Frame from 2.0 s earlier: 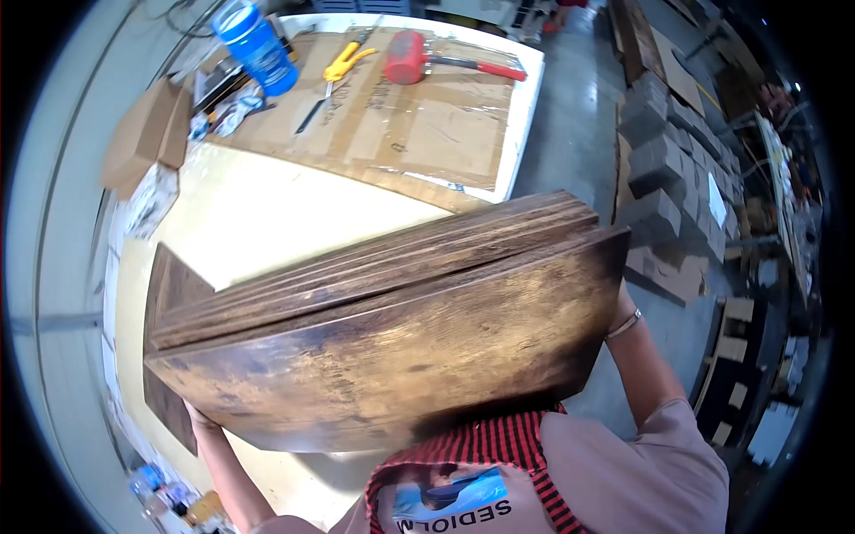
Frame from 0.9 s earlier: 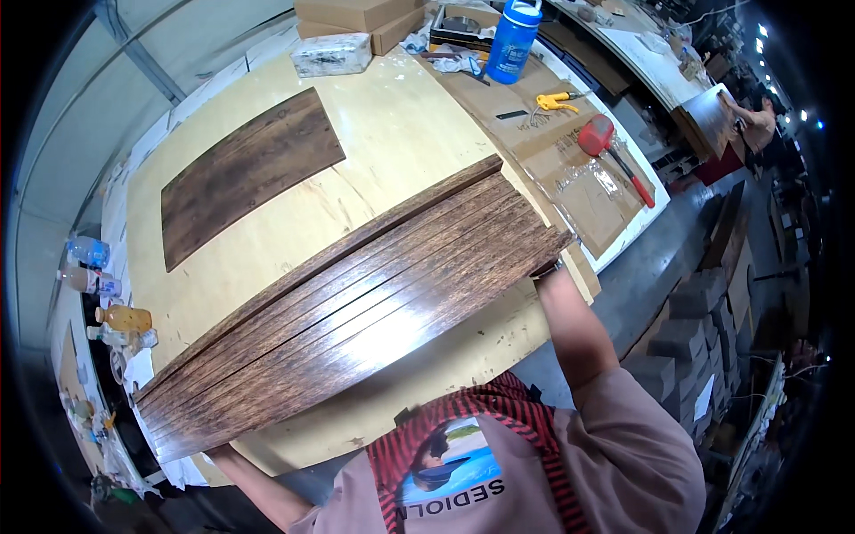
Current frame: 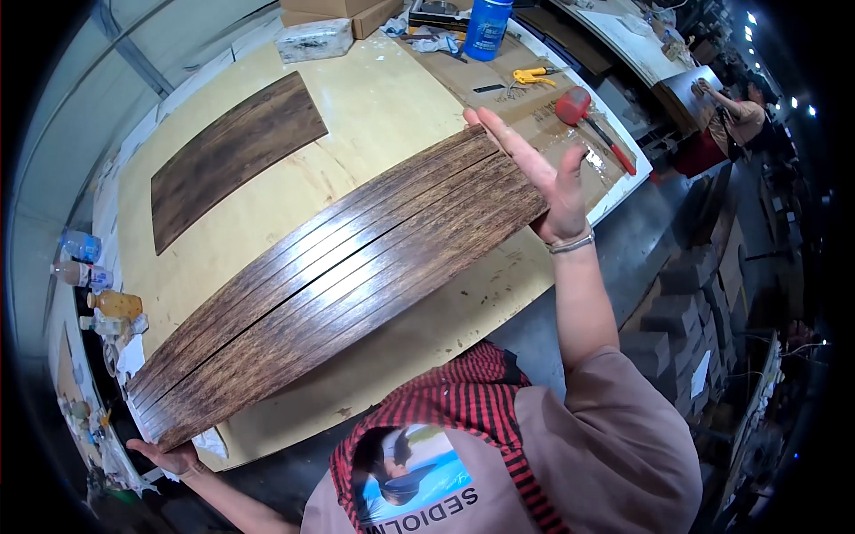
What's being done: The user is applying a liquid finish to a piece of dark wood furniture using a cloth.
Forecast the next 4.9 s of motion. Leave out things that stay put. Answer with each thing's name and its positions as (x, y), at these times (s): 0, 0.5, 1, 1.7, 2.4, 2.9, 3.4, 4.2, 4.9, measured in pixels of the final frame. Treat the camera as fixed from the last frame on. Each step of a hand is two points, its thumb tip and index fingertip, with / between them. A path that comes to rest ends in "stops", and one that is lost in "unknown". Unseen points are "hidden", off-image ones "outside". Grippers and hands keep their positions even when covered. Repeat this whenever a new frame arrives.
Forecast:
stack of dark wood panels: (341, 274) (305, 300) (228, 363) (264, 319) (261, 325) (286, 327) (307, 348) (301, 354) (309, 371)
stained white cloth: (131, 360) hidden hidden (206, 409) (149, 284) (221, 311) (223, 298) stops
left hand: (130, 442)/(146, 399) (142, 433)/(147, 413) (149, 414)/(143, 382) (185, 412)/(185, 415) (77, 298)/(81, 297) (201, 368)/(200, 361) (188, 304)/(191, 310) (215, 363)/(222, 357) (131, 292)/(120, 298)
right hand: (595, 147)/(483, 114) (553, 137)/(488, 125) (445, 274)/(432, 105) (362, 339)/(284, 224) (355, 354)/(289, 233) (362, 363)/(310, 226) (364, 378)/(316, 235) (358, 374)/(314, 234) (363, 385)/(314, 245)

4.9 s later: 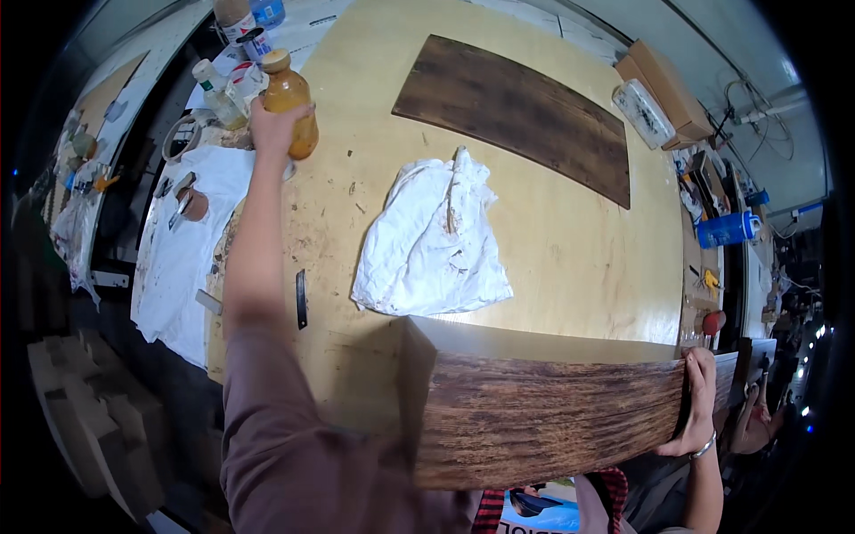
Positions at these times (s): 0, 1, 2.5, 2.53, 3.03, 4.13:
stack of dark wood panels: (554, 407) (544, 410) (539, 412) (540, 413) (564, 384) (675, 360)
stained white cloth: (432, 240) (432, 240) (432, 240) (437, 235) (520, 261) hidden
plastic bottle of amber liquid: (289, 107) (316, 240) (319, 168) stops
left hand: (312, 107)/(281, 95) (310, 236)/(324, 203) (363, 237)/(338, 223) (369, 239)/(346, 225) (456, 324)/(515, 287) (585, 427)/(649, 365)
right hand: (652, 453)/(689, 358) (650, 449)/(688, 353) (650, 450)/(687, 356) (650, 450)/(687, 355) (644, 433)/(685, 348) (676, 378)/(718, 305)

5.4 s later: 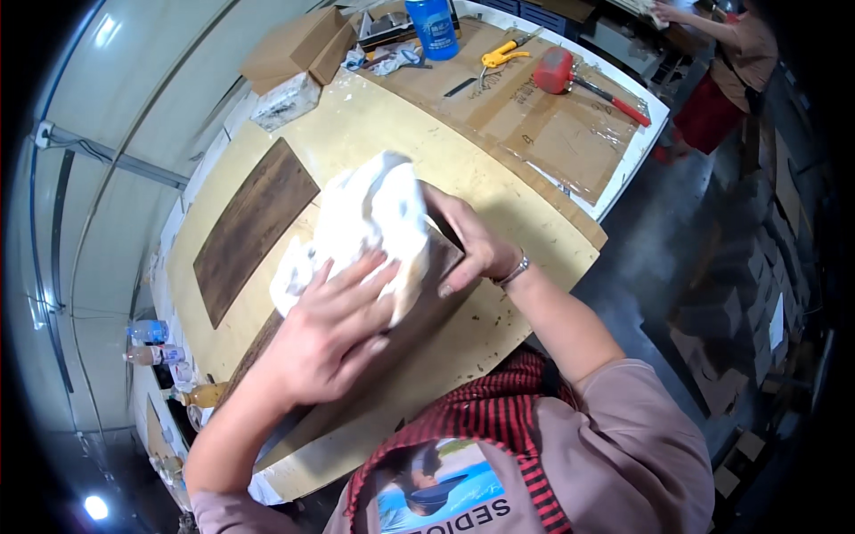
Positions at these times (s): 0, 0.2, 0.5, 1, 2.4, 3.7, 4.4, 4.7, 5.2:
stack of dark wood panels: (394, 327) (357, 374) (369, 364) (345, 314) (367, 307) (320, 353) (424, 268) (331, 337) (332, 346)
stained white cloth: (367, 227) (369, 214) (369, 212) (294, 236) (326, 235) (193, 448) (290, 351) (232, 391) (229, 427)
left hand: (385, 343)/(405, 286) (400, 306)/(430, 264) (386, 293)/(428, 265) (281, 283)/(296, 261) (352, 291)/(376, 246) (244, 461)/(218, 438) (388, 330)/(356, 271) (294, 440)/(280, 421) (274, 456)/(264, 440)
right hand: (437, 296)/(387, 191) (432, 309)/(385, 215) (431, 307)/(376, 214) (436, 303)/(381, 183) (440, 305)/(382, 190) (452, 279)/(400, 179) (453, 278)/(401, 181) (457, 278)/(404, 177) (460, 280)/(410, 175)

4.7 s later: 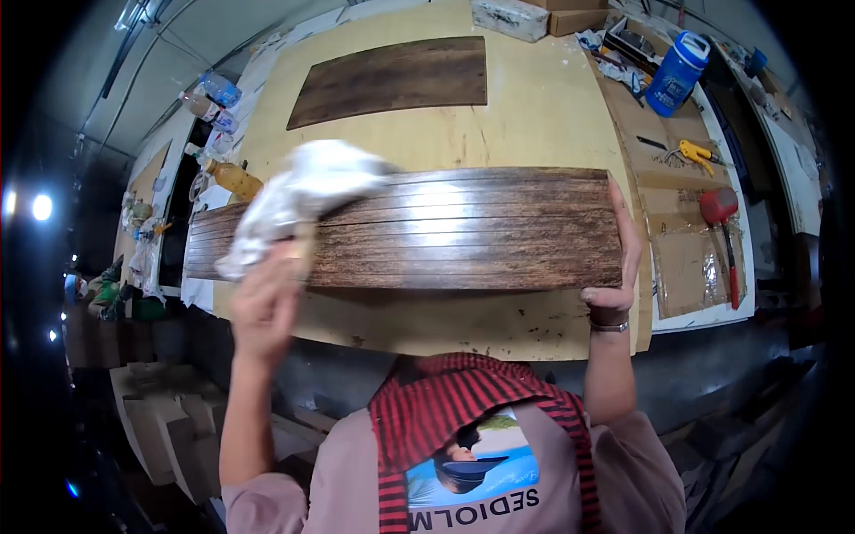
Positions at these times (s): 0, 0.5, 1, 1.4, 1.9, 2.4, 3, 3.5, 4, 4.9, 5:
stack of dark wood panels: (434, 230) (424, 237) (399, 245) (364, 215) (432, 232) (309, 238) (295, 231) (303, 230) (289, 237) (271, 239) (273, 238)
stained white cloth: (301, 198) (265, 225) (177, 230) (445, 209) (298, 228) (210, 237) (246, 252) (213, 201) (218, 244) (207, 247) (207, 247)
left hand: (308, 286)/(313, 260) (269, 284)/(275, 263) (193, 276)/(190, 261) (557, 298)/(592, 188) (408, 258)/(392, 165) (260, 235)/(238, 194) (236, 257)/(238, 237) (207, 227)/(204, 217) (204, 223)/(204, 220) (197, 230)/(194, 228) (197, 230)/(196, 224)
right hand: (589, 286)/(603, 174) (592, 290)/(608, 178) (594, 290)/(613, 180) (585, 289)/(599, 184) (598, 279)/(616, 177) (355, 319)/(327, 181) (332, 281)/(293, 180) (336, 283)/(298, 181) (335, 290)/(291, 187) (318, 279)/(283, 188) (319, 278)/(285, 188)

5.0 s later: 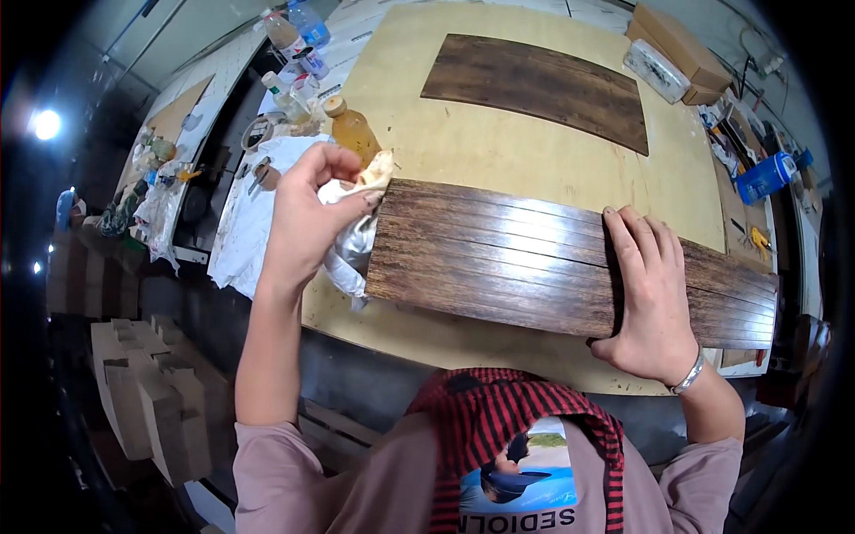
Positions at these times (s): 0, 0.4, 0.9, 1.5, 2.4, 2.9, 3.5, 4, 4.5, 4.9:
stack of dark wood panels: (537, 260) (537, 259) (537, 252) (541, 265) (531, 275) (527, 273) (528, 282) (543, 283) (598, 263) (595, 277)
stained white cloth: (355, 230) (402, 183) (371, 234) (393, 218) (393, 218) (393, 218) (393, 218) (391, 221) (446, 221) (438, 218)
plastic bottle of amber liquid: (353, 132) (353, 132) (353, 132) (353, 132) (327, 205) (329, 200) (354, 130) (360, 141) stops
left hand: (366, 201)/(366, 190) (352, 216)/(383, 199) (341, 199)/(351, 175) (364, 186)/(355, 167) (317, 210)/(333, 186) (319, 206)/(336, 179) (366, 142)/(349, 119) (379, 228)/(380, 203) (424, 280)/(420, 234) (424, 260)/(428, 227)
right hand: (607, 327)/(616, 216) (610, 329)/(619, 216) (608, 335)/(624, 217) (613, 349)/(645, 226) (602, 348)/(646, 224) (598, 347)/(648, 224) (595, 353)/(646, 227) (606, 349)/(649, 228) (615, 349)/(660, 220) (625, 350)/(665, 219)

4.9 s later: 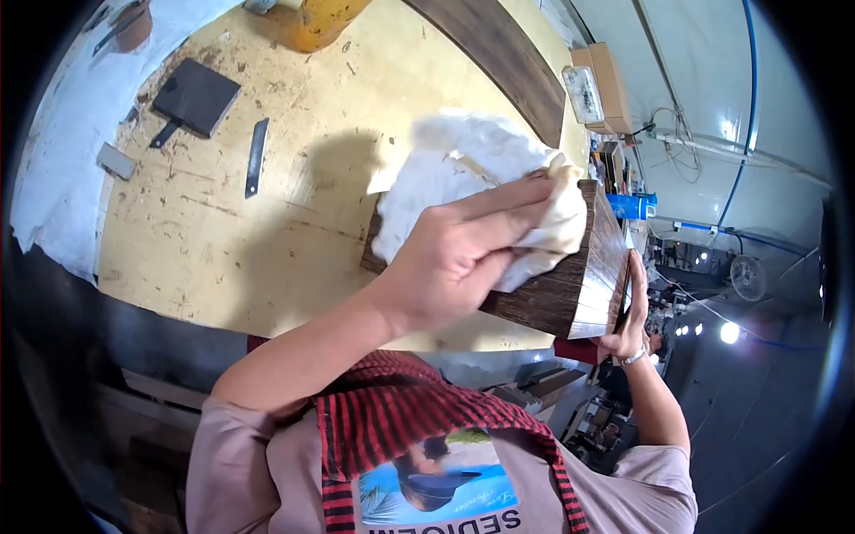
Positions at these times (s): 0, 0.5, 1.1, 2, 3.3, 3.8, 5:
stack of dark wood panels: (561, 274) (527, 265) (562, 286) (532, 302) (550, 277) (545, 273) (601, 244)
stained white cloth: (474, 187) (381, 183) (400, 164) (370, 174) (370, 191) (369, 193) (465, 219)
left hand: (473, 247)/(519, 218) (374, 215)/(396, 194) (468, 207)/(497, 191) (481, 204)/(502, 196) (463, 238)/(495, 195) (420, 253)/(448, 202) (498, 333)/(554, 287)

